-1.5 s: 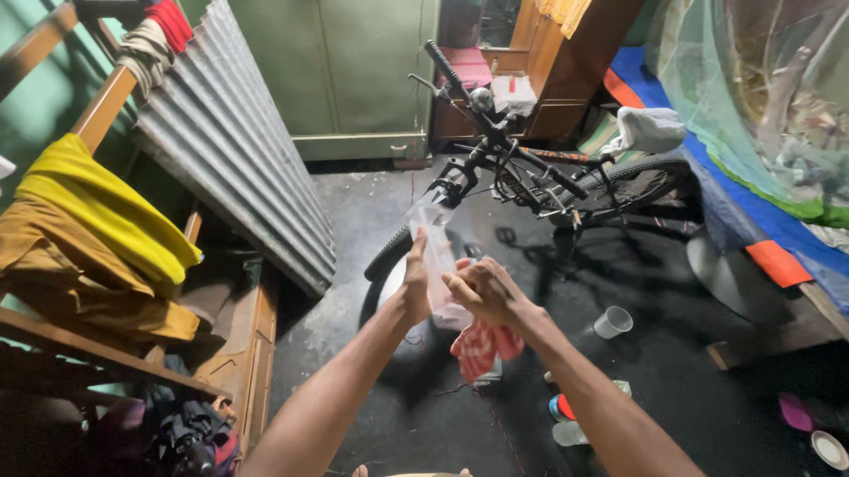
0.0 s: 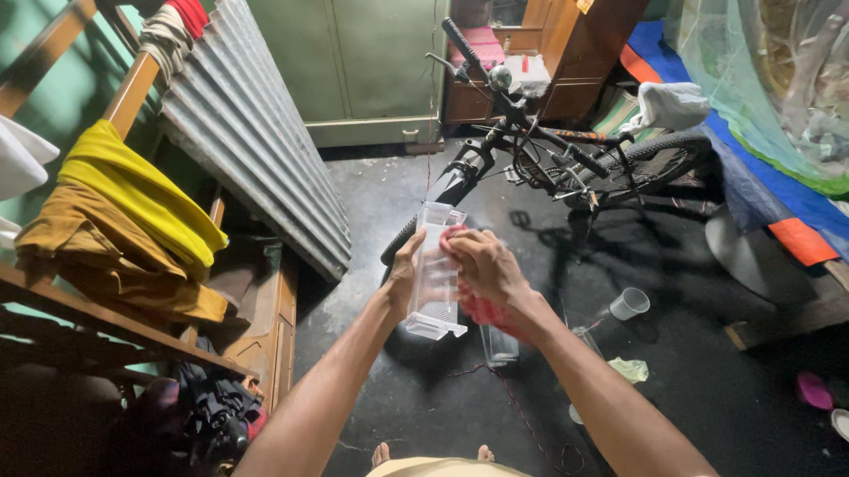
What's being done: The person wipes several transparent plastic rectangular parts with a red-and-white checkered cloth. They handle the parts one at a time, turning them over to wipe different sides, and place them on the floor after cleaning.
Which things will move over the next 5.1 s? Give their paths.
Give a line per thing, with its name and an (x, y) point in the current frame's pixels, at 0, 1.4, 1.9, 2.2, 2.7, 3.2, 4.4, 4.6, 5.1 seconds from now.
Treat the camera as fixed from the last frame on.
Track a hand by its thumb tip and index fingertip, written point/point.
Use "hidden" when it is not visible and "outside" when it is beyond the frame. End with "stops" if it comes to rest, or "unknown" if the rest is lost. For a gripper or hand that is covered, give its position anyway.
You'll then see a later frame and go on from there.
red-and-white checkered cloth: (480, 302) (520, 298) (501, 296) (441, 284) (440, 327) (483, 288) (511, 263) (508, 266) (536, 262)
wide clear plastic tray: (435, 272) (475, 282) (441, 283) (406, 263) (418, 285) (461, 258) (451, 216) (477, 226) (435, 226)
left hand: (418, 226)/(459, 248) (499, 255)/(487, 264) (455, 295)/(447, 264) (405, 297)/(411, 255) (398, 302)/(416, 271) (435, 271)/(445, 242) (430, 189)/(439, 197) (465, 186)/(478, 193) (425, 198)/(428, 198)
right hand: (460, 268)/(447, 247) (529, 241)/(519, 225) (472, 224)/(466, 216) (437, 228)/(424, 219) (460, 270)/(439, 261) (498, 246)/(488, 236) (513, 224)/(494, 210) (510, 205)/(487, 187) (515, 238)/(499, 232)

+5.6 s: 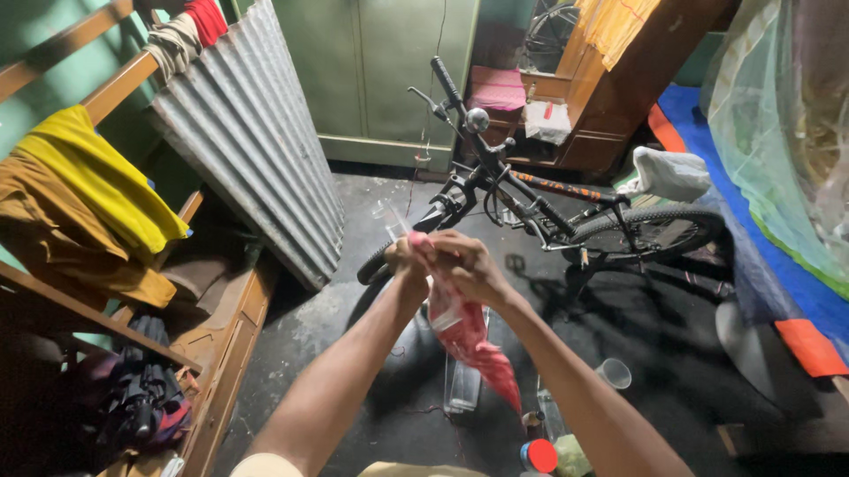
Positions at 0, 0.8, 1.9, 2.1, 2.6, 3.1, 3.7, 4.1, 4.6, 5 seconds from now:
red-and-white checkered cloth: (468, 338) (468, 306) (460, 284) (467, 319) (501, 356) (495, 340) (488, 303) (418, 306) (353, 383) (391, 332)
wide clear plastic tray: (419, 265) (448, 278) (434, 256) (440, 257) (511, 281) (535, 292) (457, 272) (403, 296) (367, 301) (376, 305)
left hand: (413, 239)/(421, 243) (429, 232)/(435, 249) (427, 212)/(436, 229) (440, 222)/(437, 225) (516, 227)/(523, 217) (525, 245)/(541, 247) (463, 245)/(471, 241) (412, 257)/(420, 264) (369, 268)/(379, 272) (385, 261)/(392, 274)
right hand: (441, 271)/(424, 247) (459, 232)/(450, 231) (468, 269)/(450, 250) (478, 289)/(463, 264) (534, 240)/(518, 227) (559, 261)/(534, 267) (498, 270)/(478, 242) (428, 240)/(432, 229) (363, 330)/(365, 322) (416, 250)/(420, 247)

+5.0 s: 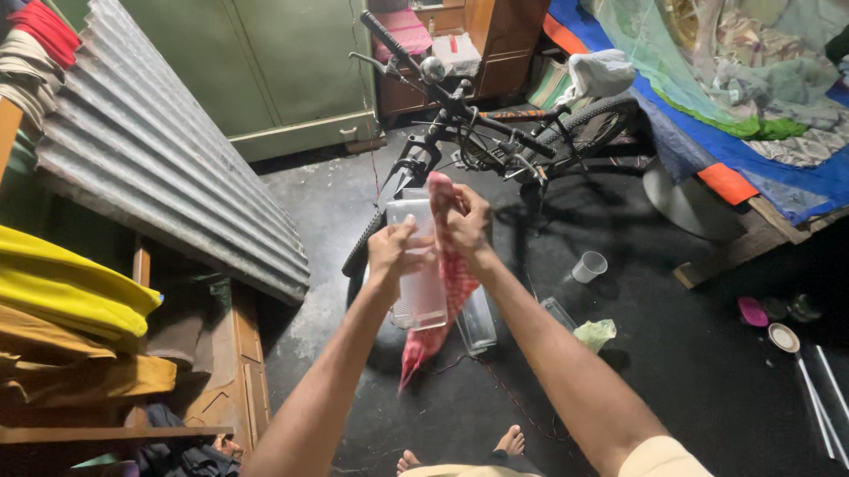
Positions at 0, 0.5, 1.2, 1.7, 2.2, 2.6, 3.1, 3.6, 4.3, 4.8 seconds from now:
red-and-white checkered cloth: (444, 281) (477, 298) (503, 283) (454, 313) (398, 327) (428, 331) (587, 267) outside outside (812, 362)
wide clear plastic tray: (415, 265) (449, 226) (458, 254) (407, 258) (372, 278) (400, 287) (542, 235) outside outside outside
left hand: (409, 220)/(415, 230) (436, 185)/(443, 204) (440, 214)/(455, 245) (390, 241)/(430, 243) (328, 253)/(382, 246) (361, 263)/(412, 261) (518, 193)/(558, 202) outside outside outside
right hand: (438, 197)/(438, 193) (489, 245)/(486, 236) (489, 249)/(481, 241) (426, 262)/(417, 255) (371, 260)/(372, 254) (393, 258)/(398, 253) (571, 188)/(568, 185) outside outside outside

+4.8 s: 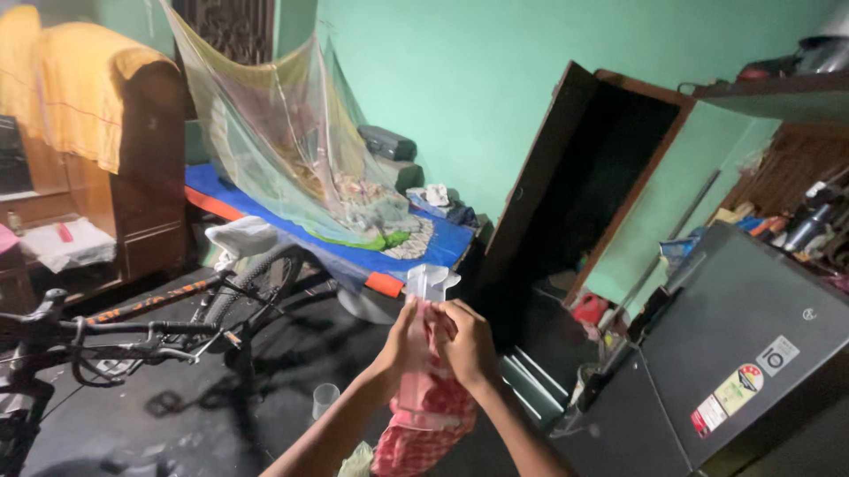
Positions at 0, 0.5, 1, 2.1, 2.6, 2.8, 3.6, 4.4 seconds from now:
red-and-white checkered cloth: (424, 421) outside outside outside outside outside (409, 440) (461, 466)
wide clear plastic tray: (423, 344) (428, 392) (418, 474) outside outside (369, 441) (386, 366) (438, 407)
left hand: (411, 302)/(444, 329) (415, 340)/(456, 382) (406, 415)/(447, 452) outside (398, 446)/(396, 469) (381, 412)/(386, 436) (395, 337)/(398, 363) (454, 379)/(438, 410)
right hand: (438, 321)/(437, 310) (435, 400)/(435, 379) (436, 474)/(422, 459) (477, 443)/(480, 431) outside outside/(385, 458) (394, 395)/(394, 379) (446, 381)/(450, 376)

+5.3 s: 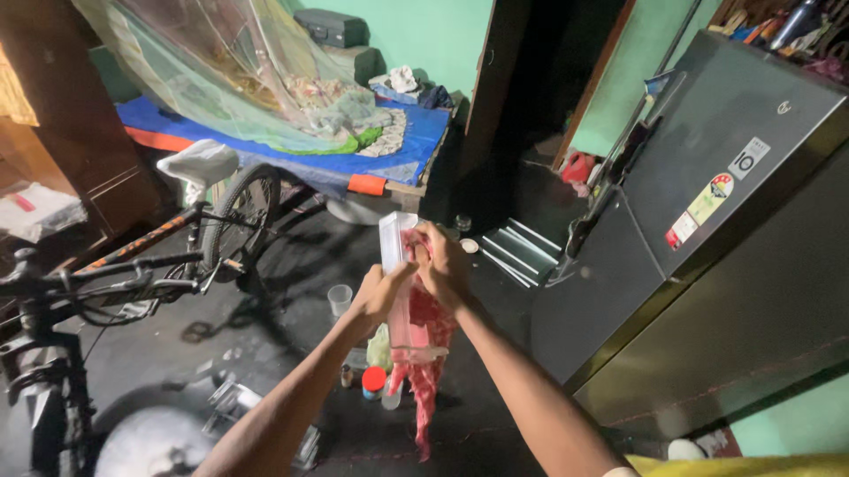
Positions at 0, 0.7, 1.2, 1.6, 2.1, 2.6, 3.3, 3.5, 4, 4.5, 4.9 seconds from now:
red-and-white checkered cloth: (424, 342) (403, 410) (360, 349) (359, 372) (371, 379) (371, 385) (386, 399) (380, 388) (356, 341) (321, 338) (251, 459)
wide clear plastic tray: (406, 289) (180, 381) (309, 321) (298, 304) (250, 403) (259, 422) (258, 383) (252, 447) stops
narrow clear plastic tray: (356, 358) (356, 358) (356, 358) (356, 358) (356, 358) (356, 358) (355, 362) (345, 352) (317, 326) (234, 344) outside
left hand: (412, 264)/(407, 287) (259, 304)/(295, 298) (326, 329)/(332, 339) (277, 375)/(283, 375) (239, 453)/(240, 458) (249, 456)/(245, 464) (252, 423)/(233, 419) (252, 424)/(234, 416) (263, 420)/(240, 426) (212, 358)/(239, 338) outside
right hand: (418, 245)/(417, 233) (392, 325)/(376, 325) (349, 311)/(347, 302) (343, 346)/(336, 340) (365, 345)/(358, 357) (361, 356)/(368, 363) (371, 356)/(373, 354) (363, 345)/(365, 344) (339, 318)/(341, 320) (264, 320)/(263, 319) (157, 455)/(154, 448)

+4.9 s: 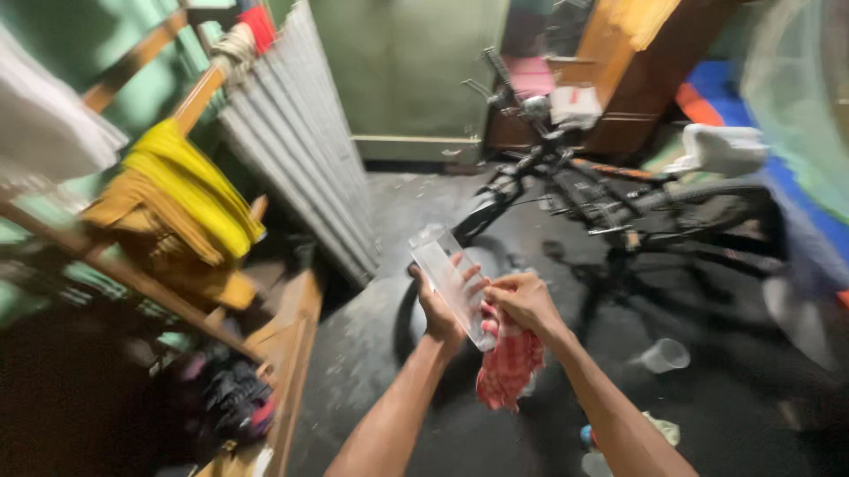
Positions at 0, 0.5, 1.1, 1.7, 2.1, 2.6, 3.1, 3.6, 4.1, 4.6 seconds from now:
red-and-white checkered cloth: (509, 360) (416, 334) (435, 257) (344, 217) (351, 303) (377, 248) (337, 252) (382, 294) (335, 217) (329, 230)
narrow clear plastic tray: (452, 286) (287, 278) (289, 241) (336, 268) (316, 258) (317, 246) (307, 221) (277, 233) (352, 258) (337, 264)
left hand: (409, 270)/(460, 255) (268, 269)/(283, 250) (263, 220)/(285, 218) (300, 236)/(340, 235) (286, 229)/(310, 238) (277, 217)/(311, 214) (271, 200)/(289, 188) (234, 217)/(257, 200) (299, 229)/(345, 211) (290, 223)/(336, 210)
right hand: (489, 292)/(490, 285) (435, 271)/(420, 277) (441, 216)/(428, 212) (347, 250)/(324, 226) (346, 288)/(330, 277) (346, 210)/(339, 197) (338, 254)/(327, 243) (364, 226)/(352, 213) (329, 228)/(313, 219) (324, 239)/(297, 211)

